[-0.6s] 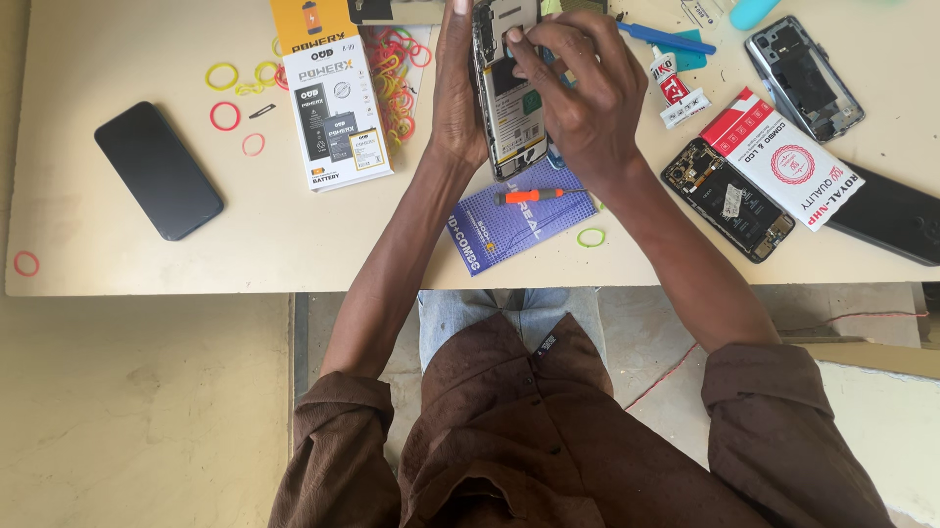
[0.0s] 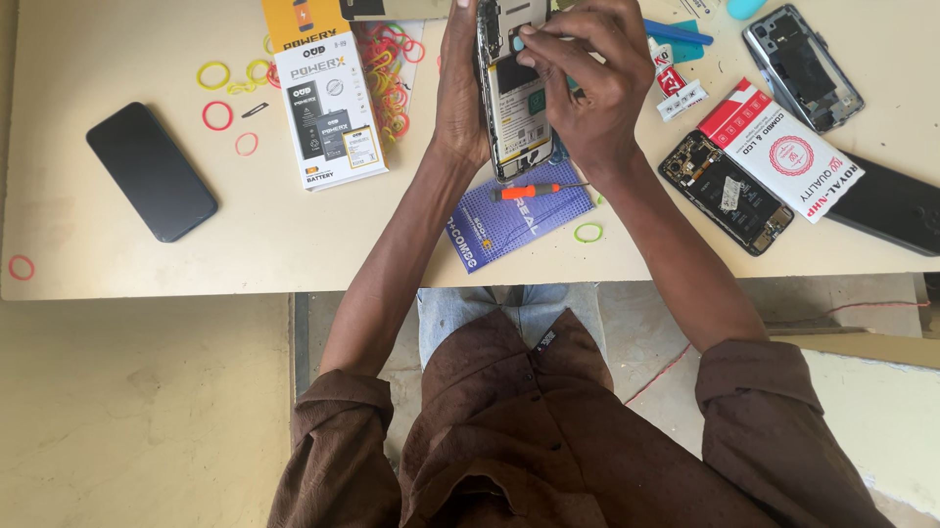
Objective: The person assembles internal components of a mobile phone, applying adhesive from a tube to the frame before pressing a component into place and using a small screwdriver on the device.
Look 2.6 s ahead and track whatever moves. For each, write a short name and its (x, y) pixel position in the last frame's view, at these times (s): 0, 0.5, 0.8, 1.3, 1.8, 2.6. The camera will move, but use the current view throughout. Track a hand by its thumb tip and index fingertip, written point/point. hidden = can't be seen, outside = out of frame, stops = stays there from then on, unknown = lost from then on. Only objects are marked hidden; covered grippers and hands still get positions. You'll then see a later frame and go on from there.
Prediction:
opened phone with white frame and exposed battery: (515, 84) (517, 81) (515, 80) (519, 81) (528, 81) (537, 63)
left hand: (458, 7)/(507, 9) (458, 4)/(514, 3) (454, 5)/(518, 6) (461, 3)/(511, 2) (488, 1)/(524, 23) (463, 6)/(493, 3)
right hand: (530, 44)/(523, 29) (530, 38)/(536, 29) (536, 42)/(532, 32) (530, 44)/(530, 30) (537, 42)/(540, 26) (537, 57)/outside

